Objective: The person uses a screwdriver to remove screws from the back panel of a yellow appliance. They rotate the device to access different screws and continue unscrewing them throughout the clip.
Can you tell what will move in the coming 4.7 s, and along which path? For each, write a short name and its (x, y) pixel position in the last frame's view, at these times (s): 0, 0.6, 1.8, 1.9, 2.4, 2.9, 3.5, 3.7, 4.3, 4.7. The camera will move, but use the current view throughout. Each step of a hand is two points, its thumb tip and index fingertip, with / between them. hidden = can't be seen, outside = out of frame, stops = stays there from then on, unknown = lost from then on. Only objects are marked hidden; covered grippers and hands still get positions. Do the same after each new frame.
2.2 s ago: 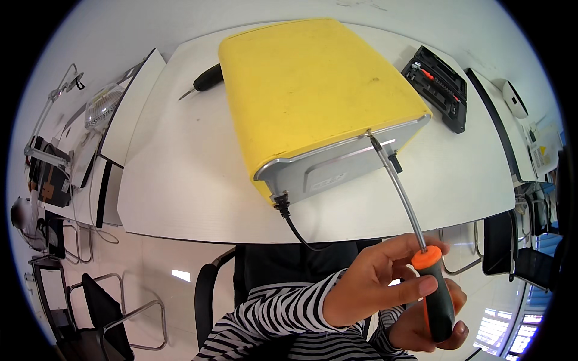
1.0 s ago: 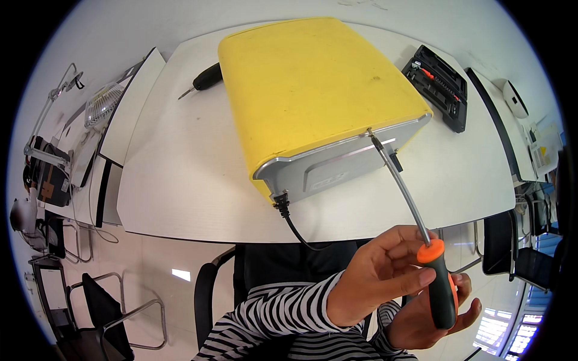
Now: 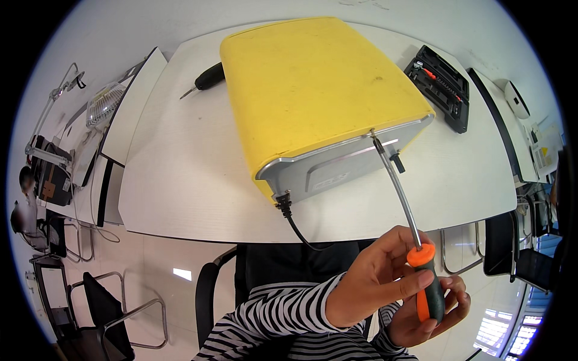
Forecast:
left hand: (427, 280)/(430, 241) (426, 285)/(430, 246) (427, 282)/(428, 249) (428, 280)/(428, 246) (427, 279)/(427, 243) (426, 280)/(426, 244) (426, 280)/(428, 244) (427, 280)/(427, 244) (426, 280)/(427, 246) (428, 277)/(422, 254)
right hand: (432, 329)/(461, 287) (431, 331)/(458, 290) (429, 328)/(457, 290) (428, 328)/(457, 289) (431, 322)/(458, 287) (432, 318)/(458, 287) stops

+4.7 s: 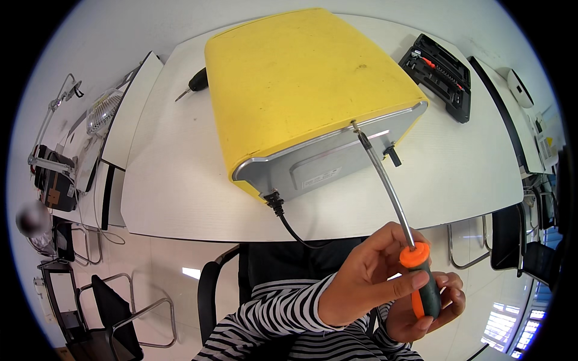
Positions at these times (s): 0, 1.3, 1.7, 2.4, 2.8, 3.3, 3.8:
orange and black screwdriver: (415, 254) (414, 252) (413, 251) (416, 243) (410, 238) (404, 241) (400, 242)
left hand: (423, 279)/(418, 255) (422, 279)/(423, 238) (420, 280)/(422, 238) (418, 270)/(421, 233) (409, 264)/(420, 237) (407, 267)/(418, 239) (404, 270)/(413, 241)
right hand: (428, 320)/(460, 287) (428, 319)/(458, 285) (428, 318)/(458, 285) (456, 299)/(447, 265) (442, 283)/(429, 252) (433, 296)/(419, 259) (402, 300)/(428, 267)

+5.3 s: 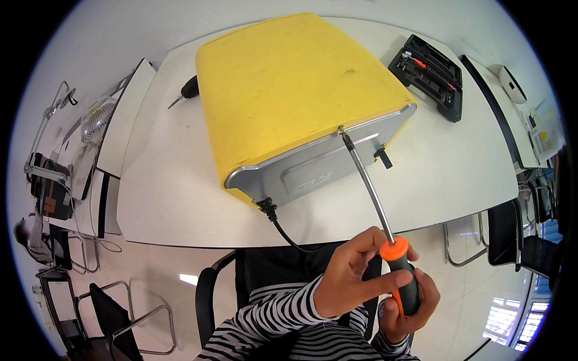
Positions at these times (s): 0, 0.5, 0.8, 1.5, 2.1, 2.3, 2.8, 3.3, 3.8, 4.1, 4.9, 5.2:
orange and black screwdriver: (394, 248) (398, 248) (394, 242) (391, 243) (396, 241) (387, 246) (387, 248) (380, 237) (378, 249) (375, 248) (373, 249) (387, 243)
left hand: (402, 277)/(409, 248) (393, 281)/(401, 252) (392, 273)/(407, 240) (391, 276)/(401, 241) (389, 276)/(400, 239) (389, 280)/(393, 244) (385, 284)/(389, 252) (381, 270)/(385, 238) (378, 283)/(391, 249) (378, 281)/(376, 255) (372, 279)/(375, 252) (380, 272)/(396, 243)
right hand: (381, 303)/(422, 272) (388, 303)/(431, 267) (429, 288)/(400, 256) (416, 295)/(406, 259) (414, 299)/(411, 258) (376, 300)/(421, 273) (383, 307)/(413, 268) (413, 274)/(368, 258) (401, 308)/(363, 278) (362, 312)/(381, 264) (358, 309)/(383, 270) (423, 283)/(361, 288)

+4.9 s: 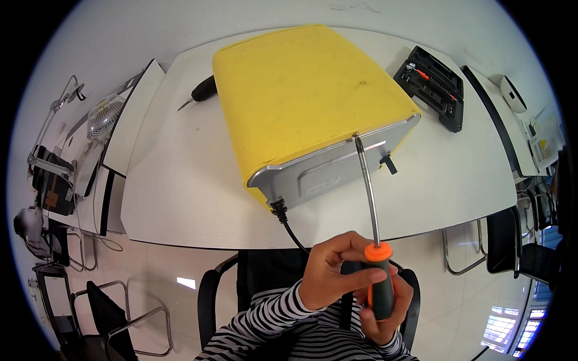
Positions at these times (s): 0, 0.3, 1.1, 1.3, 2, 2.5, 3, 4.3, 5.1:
orange and black screwdriver: (377, 251) (391, 245) (390, 239) (390, 242) (379, 241) (393, 256) (387, 243) (393, 248) (397, 241)
left hand: (377, 278)/(380, 253) (385, 272)/(400, 245) (388, 266)/(401, 240) (392, 272)/(396, 240) (383, 268)/(390, 239) (389, 288)/(395, 251) (389, 275)/(391, 248) (398, 279)/(408, 252) (399, 269)/(404, 245)
right hand: (363, 309)/(386, 272) (424, 284)/(366, 289) (422, 272)/(372, 276) (393, 302)/(396, 263) (412, 293)/(380, 264) (373, 290)/(402, 266) (374, 286)/(401, 259) (369, 304)/(415, 282) (380, 294)/(423, 275)

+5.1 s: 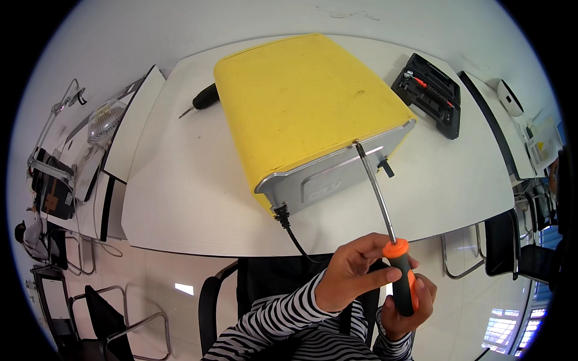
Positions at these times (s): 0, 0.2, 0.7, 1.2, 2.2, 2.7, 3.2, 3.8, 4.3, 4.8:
orange and black screwdriver: (396, 247) (389, 248) (397, 244) (415, 247) (421, 233) (420, 239) (423, 234) (418, 230) (385, 267) (356, 287)
yellow appliance with gray back panel: (308, 118) (308, 118) (308, 118) (308, 118) (308, 118) (308, 118) (308, 118) (304, 115) (304, 126) (292, 139)
left hand: (397, 274)/(402, 251) (393, 271)/(398, 251) (389, 264)/(402, 244) (298, 256)/(269, 229) (290, 234)/(282, 219) (290, 236)/(282, 219) (291, 237)/(285, 220) (291, 238)/(284, 222) (282, 250)/(278, 233) (242, 253)/(242, 240)
right hand: (379, 299)/(421, 279) (380, 303)/(407, 272) (403, 289)/(410, 262) (416, 276)/(430, 266) (442, 270)/(433, 244) (424, 266)/(430, 254) (420, 264)/(440, 245) (446, 251)/(429, 232) (398, 297)/(398, 266) (368, 311)/(377, 281)

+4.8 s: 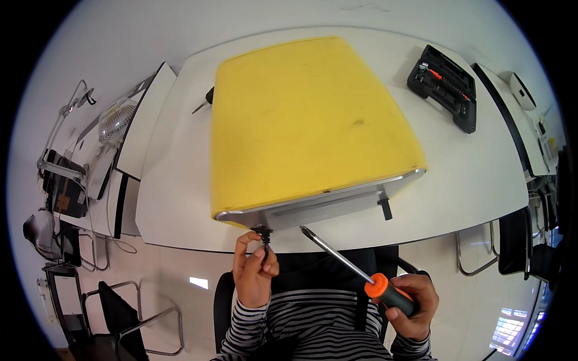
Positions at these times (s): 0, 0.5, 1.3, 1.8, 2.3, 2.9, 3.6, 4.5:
orange and black screwdriver: (375, 284) (364, 279) (323, 296) (319, 294) (324, 302) (322, 304) (326, 296) (286, 288)
left hand: (260, 249)/(259, 236) (256, 262)/(247, 245) (318, 317)/(341, 292) (312, 316)/(337, 293) (315, 330)/(335, 309) (311, 331)/(343, 319) (331, 325)/(331, 303) (286, 301)/(298, 293)
right hand: (386, 310)/(396, 279) (363, 315)/(358, 278) (336, 325)/(305, 300) (331, 324)/(300, 299) (343, 320)/(294, 317) (328, 356)/(299, 344) (315, 340)/(310, 326) (288, 327)/(283, 313)

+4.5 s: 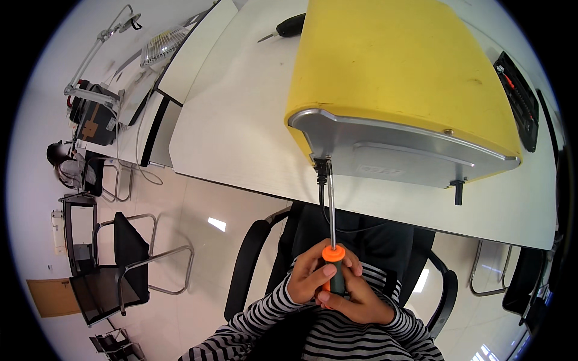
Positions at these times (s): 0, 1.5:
left hand: (333, 267)/(347, 261) (319, 275)/(344, 277)
right hand: (321, 297)/(319, 280) (327, 297)/(310, 294)

